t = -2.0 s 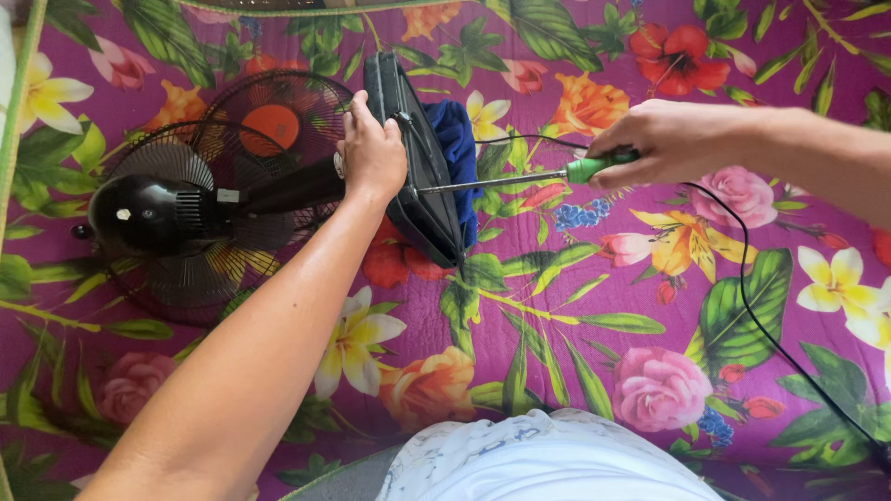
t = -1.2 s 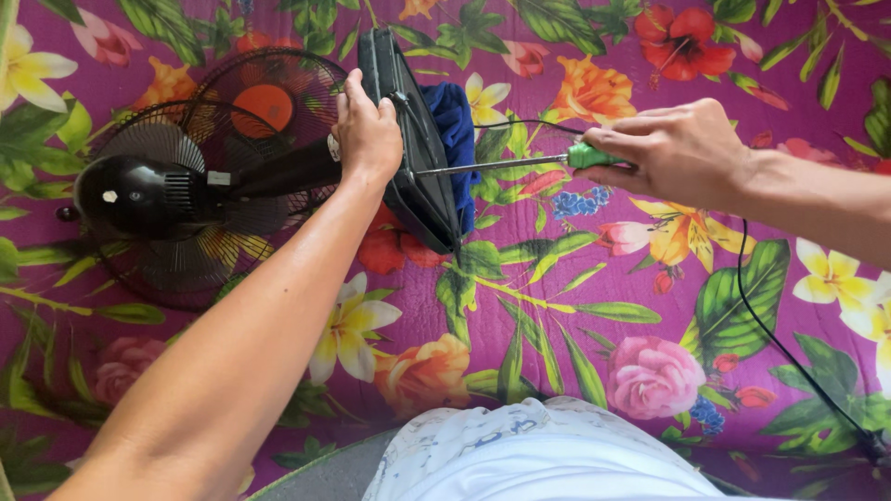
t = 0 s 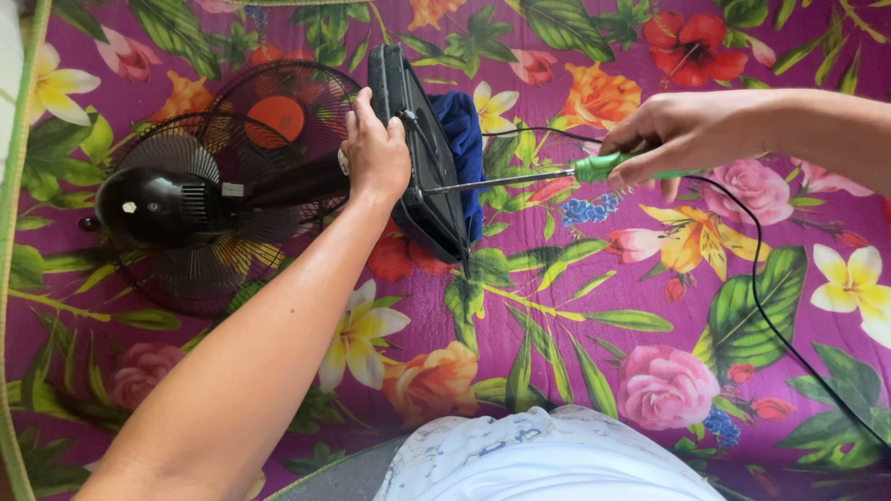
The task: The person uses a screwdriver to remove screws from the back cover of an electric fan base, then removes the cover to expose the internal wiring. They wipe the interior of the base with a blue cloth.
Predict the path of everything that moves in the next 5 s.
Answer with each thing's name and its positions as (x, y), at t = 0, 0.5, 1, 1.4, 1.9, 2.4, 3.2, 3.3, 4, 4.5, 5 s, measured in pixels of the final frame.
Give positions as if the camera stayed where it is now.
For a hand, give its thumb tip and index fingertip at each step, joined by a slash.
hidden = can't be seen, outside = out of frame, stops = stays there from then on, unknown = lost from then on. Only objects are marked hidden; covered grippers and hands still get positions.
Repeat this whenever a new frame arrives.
green-handled screwdriver: (579, 170) (576, 174) (580, 179) (578, 164) (581, 171) (578, 145) (586, 183) (587, 183) (587, 192) (585, 168) (583, 161)
right hand: (612, 184)/(604, 177) (604, 192)/(590, 156) (607, 194)/(609, 189) (609, 178)/(586, 139) (622, 186)/(598, 185) (617, 160)/(595, 128) (604, 208)/(622, 191) (613, 198)/(628, 196) (601, 197)/(600, 203) (607, 182)/(606, 161) (596, 189)/(603, 167)

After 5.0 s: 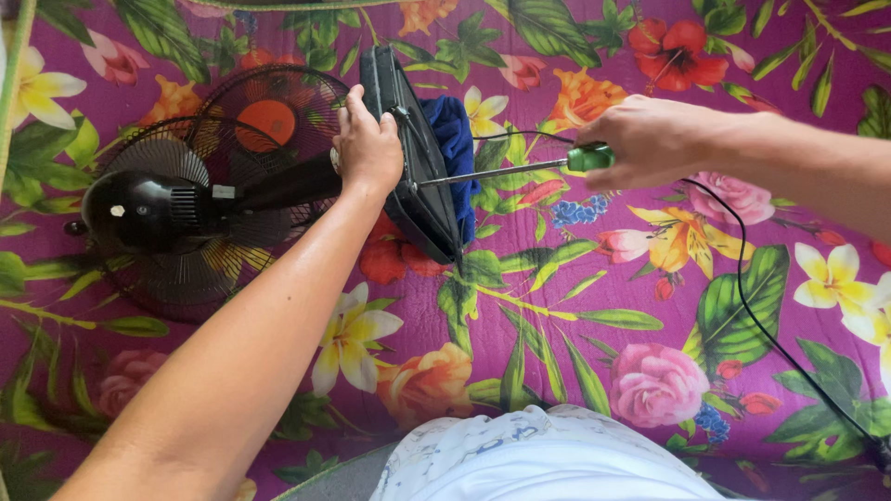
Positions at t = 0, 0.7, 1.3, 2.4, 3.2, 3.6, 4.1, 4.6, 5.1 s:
green-handled screwdriver: (572, 160) (574, 174) (574, 182) (574, 162) (577, 164) (588, 152) (440, 153) stops
right hand: (585, 188)/(592, 166) (602, 192)/(579, 168) (603, 197)/(569, 170) (601, 182)/(604, 157) (598, 188)/(592, 164) (611, 176)/(602, 139) (411, 181)/(430, 200) (412, 185)/(419, 189) (418, 189)/(421, 184)

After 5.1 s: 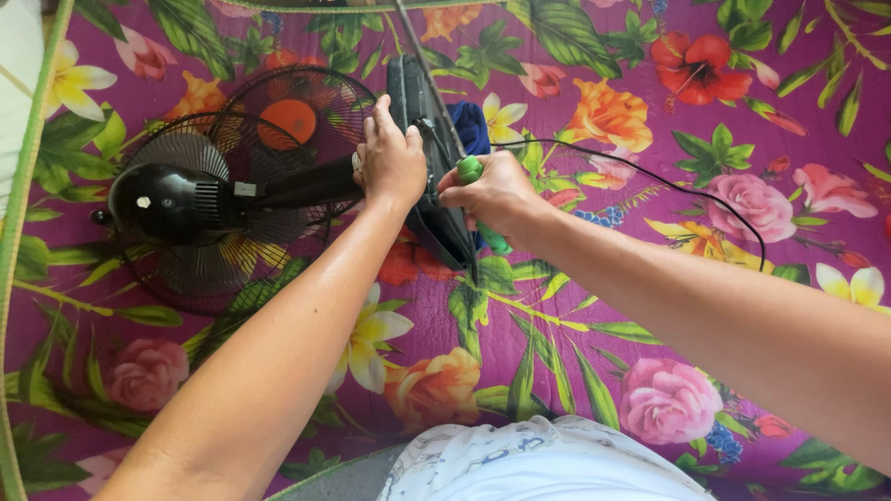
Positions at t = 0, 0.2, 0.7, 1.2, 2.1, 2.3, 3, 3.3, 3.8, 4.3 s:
green-handled screwdriver: (466, 161) (489, 154) (535, 163) (534, 171) (492, 206) (480, 206) (477, 205) (473, 201) (543, 235) (576, 213)
black electric desk fan: (298, 186) (298, 186) (298, 186) (288, 188) (272, 151) (260, 153) (257, 152) (251, 142) (240, 131) (249, 130)
left hand: (415, 130)/(384, 95) (414, 132)/(383, 98) (419, 131)/(383, 99) (425, 161)/(369, 121) (318, 108)/(253, 28) (296, 77)/(228, 20) (427, 238)/(408, 243) (430, 191)/(399, 194) (390, 162)/(375, 167) (398, 166)/(381, 170)
right hand: (442, 199)/(445, 194) (464, 191)/(467, 186) (511, 193)/(521, 191) (514, 192)/(521, 200) (465, 222)/(465, 231) (456, 226)/(447, 232) (449, 222)/(445, 229) (443, 213)/(437, 222) (553, 264)/(552, 250) (583, 226)/(583, 213)

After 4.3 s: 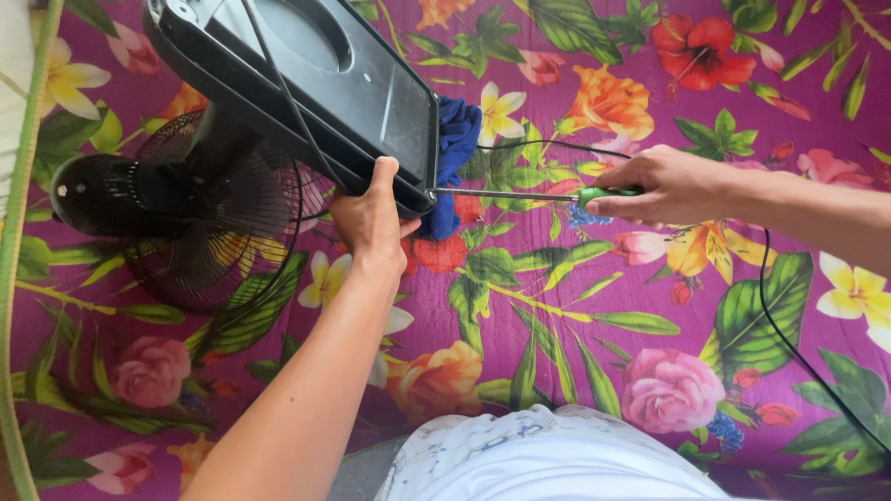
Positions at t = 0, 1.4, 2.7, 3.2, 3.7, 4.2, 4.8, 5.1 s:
green-handled screwdriver: (581, 199) (582, 156) (578, 179) (563, 150) (579, 175) (579, 152) (578, 150) (575, 138)
right hand: (587, 212)/(588, 199) (612, 177)/(591, 140) (599, 183)/(624, 197) (589, 167)/(563, 120) (611, 176)/(614, 186) (608, 169)/(629, 156) (620, 148)/(603, 142) (618, 146)/(575, 100)

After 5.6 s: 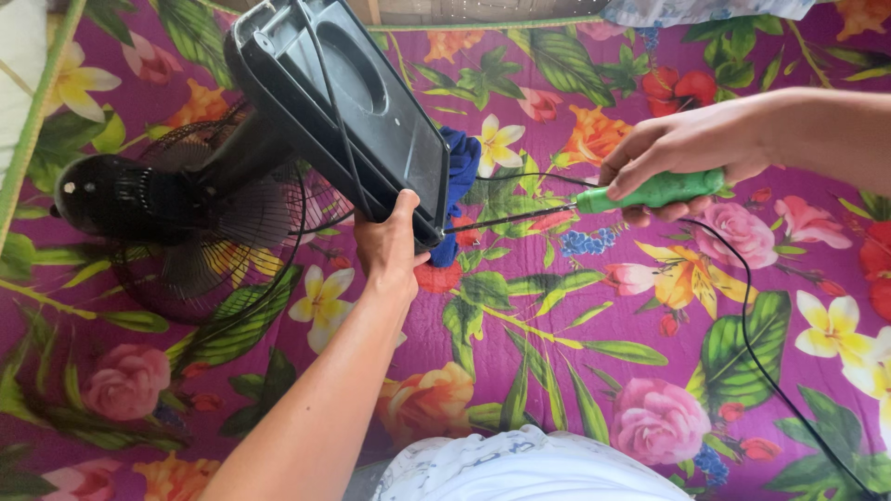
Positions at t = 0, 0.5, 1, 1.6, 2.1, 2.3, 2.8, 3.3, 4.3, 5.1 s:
green-handled screwdriver: (581, 203) (577, 183) (582, 204) (576, 193) (580, 210) (578, 205) (581, 192) (584, 216) (585, 221) (582, 178)
right hand: (601, 198)/(605, 211) (615, 194)/(616, 174) (614, 196)/(607, 204) (632, 201)/(592, 172) (594, 213)/(625, 223) (602, 216)/(610, 209) (613, 208)/(599, 169) (599, 217)/(623, 226) (613, 253)/(634, 240) (606, 184)/(578, 157)

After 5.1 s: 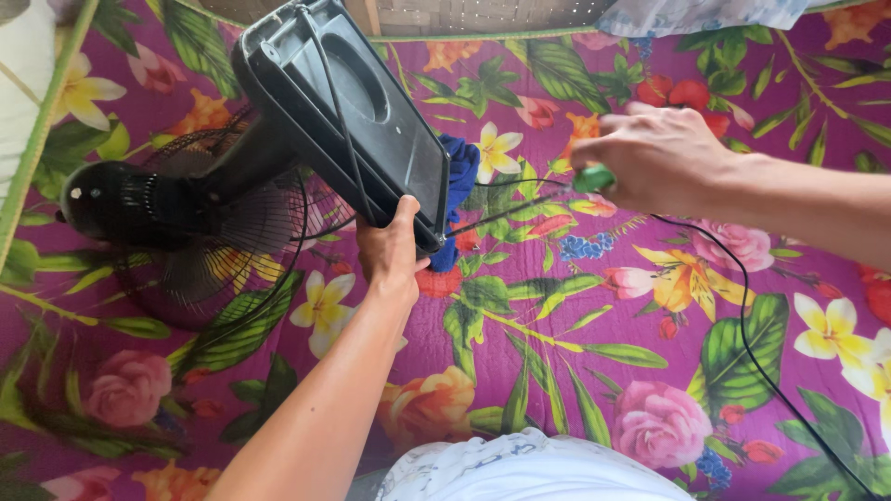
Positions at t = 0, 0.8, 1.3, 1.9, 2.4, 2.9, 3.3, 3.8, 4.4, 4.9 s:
green-handled screwdriver: (578, 184) (579, 193) (484, 213) (462, 213) (492, 201) (529, 197) (549, 190) (553, 184) (554, 182) (550, 174)
black electric desk fan: (267, 149) (261, 151) (261, 152) (262, 153) (262, 154) (253, 160) (256, 166) (258, 173) (260, 183) (260, 182)
left hand: (417, 203)/(382, 192) (414, 199)/(385, 190) (414, 198)/(381, 192) (413, 201)/(385, 192) (413, 211)/(383, 198) (390, 212)/(371, 212) (396, 228)/(381, 224) (400, 239)/(382, 231) (400, 247)/(387, 239) (398, 254)/(387, 239)
right hand: (601, 190)/(573, 164) (605, 202)/(570, 168) (459, 235)/(474, 250) (440, 241)/(444, 241) (473, 230)/(476, 224) (516, 212)/(521, 218) (553, 207)/(547, 193) (558, 202)/(554, 189) (563, 197)/(569, 193) (571, 187)/(574, 188)

